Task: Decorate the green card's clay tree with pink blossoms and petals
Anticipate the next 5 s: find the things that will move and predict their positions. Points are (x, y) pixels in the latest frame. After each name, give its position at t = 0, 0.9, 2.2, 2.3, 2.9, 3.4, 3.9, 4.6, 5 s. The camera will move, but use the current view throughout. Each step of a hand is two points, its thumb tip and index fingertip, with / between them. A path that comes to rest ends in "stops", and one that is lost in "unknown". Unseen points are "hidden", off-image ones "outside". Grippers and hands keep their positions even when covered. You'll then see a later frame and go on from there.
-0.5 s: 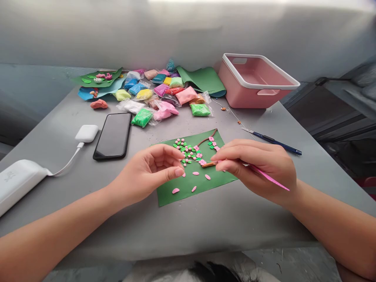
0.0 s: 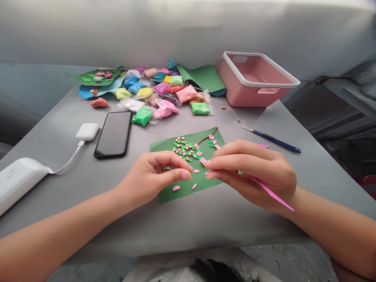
pink plastic sculpting knife: (263, 186) (256, 152) (266, 143) (265, 143) (256, 151) (239, 210) (249, 208) (205, 163) (201, 149)
left hand: (194, 176)/(189, 174) (174, 160)/(178, 164) (166, 144)/(164, 159) (165, 144)/(163, 160) (167, 144)/(164, 160) (175, 150)/(165, 168) (175, 152)/(166, 170) (180, 157)/(179, 146) (177, 145)/(177, 137)
right hand: (210, 170)/(204, 175) (216, 148)/(219, 153) (222, 154)/(223, 157) (221, 154)/(222, 158) (216, 164)/(210, 160) (242, 196)/(215, 175) (245, 193)/(218, 173) (180, 158)/(171, 153) (173, 149)/(167, 153)

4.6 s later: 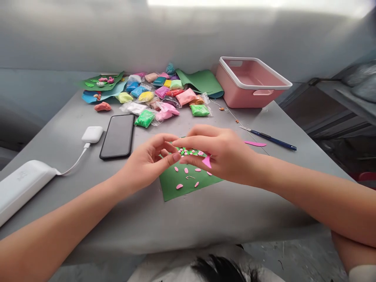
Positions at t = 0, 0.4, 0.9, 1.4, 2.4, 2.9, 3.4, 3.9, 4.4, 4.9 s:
pink plastic sculpting knife: (207, 160) (203, 147) (220, 125) (219, 127) (220, 131) (217, 136) (218, 128) (215, 136) (208, 149) (207, 151)
left hand: (184, 155)/(182, 145) (181, 144)/(180, 137) (160, 129)/(166, 133) (158, 128)/(164, 132) (157, 128)/(164, 133) (157, 128)/(164, 133) (155, 128)/(163, 133) (172, 140)/(174, 137) (177, 144)/(174, 138) (182, 149)/(173, 137)
right hand: (184, 156)/(176, 151) (177, 148)/(171, 151) (185, 135)/(194, 140) (190, 130)/(199, 138) (186, 142)/(189, 145) (187, 145)/(187, 149) (181, 145)/(182, 140) (178, 150)/(176, 140) (177, 151)/(178, 143) (176, 151)/(177, 143)

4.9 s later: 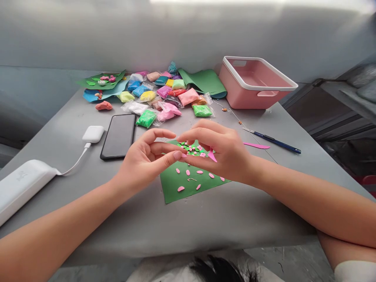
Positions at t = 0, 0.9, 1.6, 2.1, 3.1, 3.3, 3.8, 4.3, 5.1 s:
pink plastic sculpting knife: (211, 154) (210, 167) (184, 190) (191, 198) (184, 142) (183, 145) (183, 146) (180, 156) (178, 165)
pink clay petal: (183, 156) (177, 152) (167, 180) stops
left hand: (185, 152)/(175, 139) (173, 138)/(169, 137) (169, 140)/(165, 139) (169, 141)/(166, 140) (160, 140)/(160, 136) stops
right hand: (179, 154)/(180, 146) (185, 154)/(183, 161) (178, 184)/(173, 185) (182, 188)/(175, 187) (177, 146)/(181, 146) (176, 150)/(180, 151) (176, 152)/(179, 152) (173, 163)/(177, 165) (172, 172)/(174, 176)

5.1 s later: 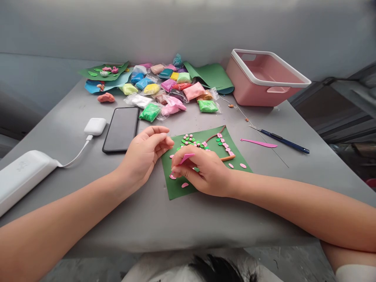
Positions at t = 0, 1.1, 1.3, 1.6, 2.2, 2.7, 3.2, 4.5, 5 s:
pink plastic sculpting knife: (184, 160) (211, 172) (209, 172) (208, 172) (209, 176) (210, 160) (204, 162) (213, 156) (210, 156)
right hand: (177, 167)/(179, 171) (203, 179)/(203, 181) (201, 178)/(200, 180) (201, 178)/(200, 180) (201, 182)/(198, 186) (198, 163)/(199, 165) (194, 165)/(194, 165) (204, 160)/(205, 164) (202, 160)/(203, 163)

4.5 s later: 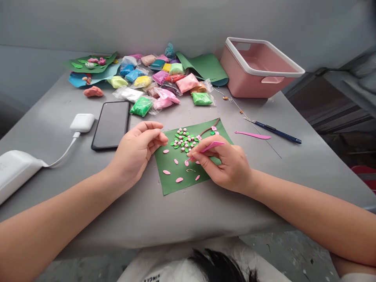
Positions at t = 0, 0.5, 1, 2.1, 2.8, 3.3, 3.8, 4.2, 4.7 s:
pink plastic sculpting knife: (206, 149) (203, 149) (200, 155) (214, 160) (272, 121) (247, 147) (241, 149) (240, 149) (241, 154)
right hand: (197, 154)/(198, 158) (195, 154)/(195, 157) (193, 159)/(190, 164) (210, 162)/(207, 172) (244, 128)/(246, 129) (231, 153)/(239, 151) (226, 156)/(231, 154) (224, 156)/(231, 155) (225, 159)/(226, 161)

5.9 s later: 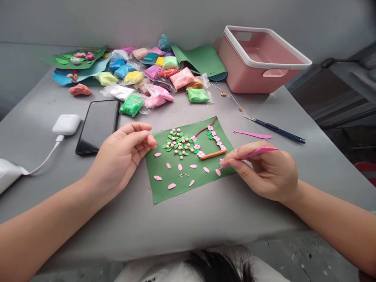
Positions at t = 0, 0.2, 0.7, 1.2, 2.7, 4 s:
pink plastic sculpting knife: (247, 157) (247, 156) (245, 160) (252, 143) (255, 133) (266, 121)
left hand: (148, 133)/(149, 129) (148, 134)/(148, 130) (148, 134)/(148, 129) (148, 134)/(149, 129) (146, 131)/(146, 127) (158, 144)/(149, 129)
right hand: (231, 161)/(232, 162) (230, 161)/(231, 164) (229, 164)/(228, 168) (235, 149)/(238, 151) (238, 138)/(245, 138) (255, 118)/(261, 118)

